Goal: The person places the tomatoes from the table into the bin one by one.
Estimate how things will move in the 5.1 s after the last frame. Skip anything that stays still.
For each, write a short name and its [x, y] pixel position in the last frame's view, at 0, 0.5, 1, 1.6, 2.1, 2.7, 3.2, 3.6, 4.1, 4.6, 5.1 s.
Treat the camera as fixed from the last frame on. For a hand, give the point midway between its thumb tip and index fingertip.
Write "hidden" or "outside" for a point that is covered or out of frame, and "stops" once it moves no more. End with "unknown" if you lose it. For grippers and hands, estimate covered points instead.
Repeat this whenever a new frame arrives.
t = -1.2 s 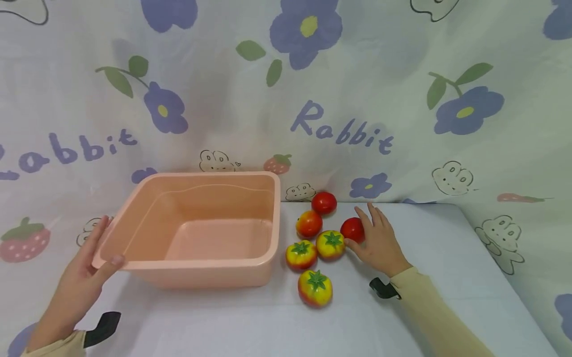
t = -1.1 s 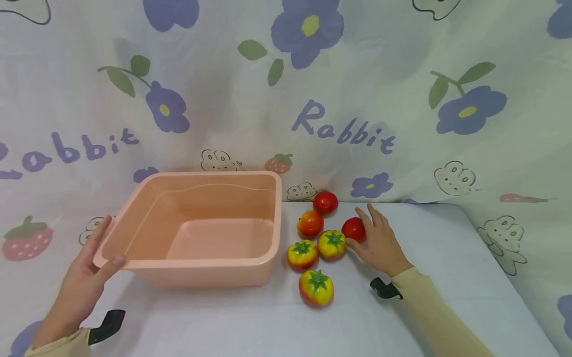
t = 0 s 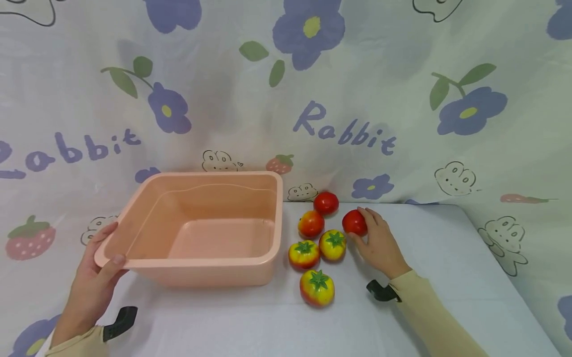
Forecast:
red tomato: [355, 223] [341, 216] [317, 209] [289, 206] [265, 219] [258, 232] [247, 240] stops
right hand: [346, 223] [331, 216] [305, 209] [274, 207] [252, 218] [243, 226] [258, 219] [285, 205] [305, 203] [314, 215] [318, 229]

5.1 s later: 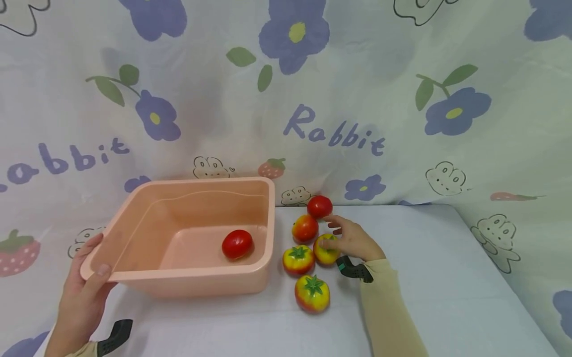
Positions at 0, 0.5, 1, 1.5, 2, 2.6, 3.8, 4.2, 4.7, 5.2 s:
yellow-red tomato with green stem: [326, 249] [325, 247] [325, 237] [317, 232] [310, 223] [302, 216] [261, 232] [254, 236] [249, 242] [210, 252]
right hand: [312, 233] [311, 242] [311, 232] [303, 224] [297, 216] [290, 210] [252, 232] [244, 239] [235, 246] [238, 238]

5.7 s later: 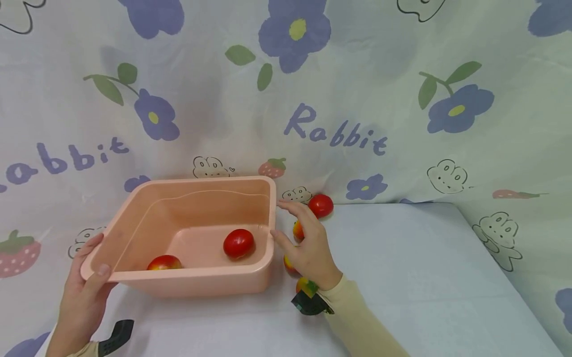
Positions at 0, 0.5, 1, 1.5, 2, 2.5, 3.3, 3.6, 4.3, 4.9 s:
orange-red and yellow tomato: [299, 230] [299, 230] [299, 230] [299, 230] [299, 230] [306, 226] [304, 222] [304, 218] [304, 209] [295, 207]
right hand: [264, 219] [289, 204] [298, 204] [296, 216] [294, 223] [295, 226] [295, 221] [295, 218] [293, 210] [287, 207]

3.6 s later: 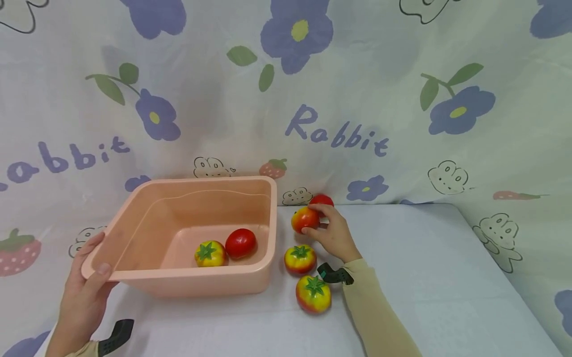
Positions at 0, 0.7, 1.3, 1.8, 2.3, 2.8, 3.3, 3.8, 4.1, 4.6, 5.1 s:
orange-red and yellow tomato: [305, 220] [305, 212] [297, 210] [283, 214] [263, 224] [249, 235] [236, 263] stops
right hand: [296, 219] [294, 211] [288, 208] [275, 213] [256, 228] [242, 238] [243, 237] [263, 221] [283, 207] [300, 203] [311, 203]

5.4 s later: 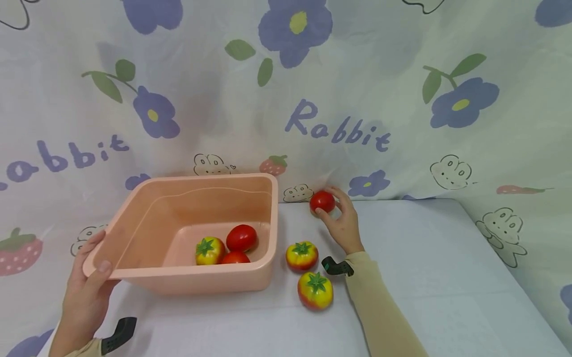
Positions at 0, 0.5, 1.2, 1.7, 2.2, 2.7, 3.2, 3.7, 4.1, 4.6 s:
red tomato: [322, 202] [322, 202] [322, 204] [323, 206] [325, 201] [324, 196] [321, 192] [315, 188] [305, 192] [283, 204]
right hand: [313, 200] [312, 203] [310, 209] [314, 208] [316, 201] [315, 196] [311, 193] [306, 191] [294, 196] [273, 210]

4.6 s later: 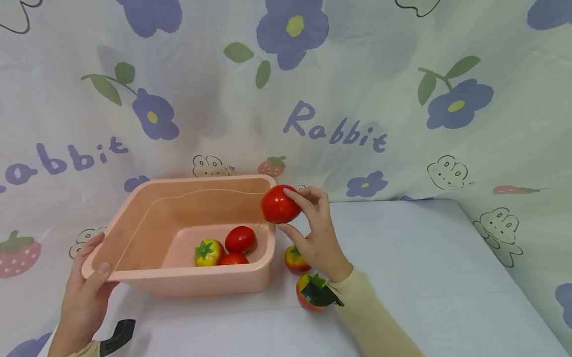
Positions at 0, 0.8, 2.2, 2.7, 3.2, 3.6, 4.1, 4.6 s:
red tomato: [281, 204] [257, 222] [255, 254] stops
right hand: [271, 211] [249, 229] [271, 214] [283, 218] [289, 233] [291, 243] [290, 254] [289, 256]

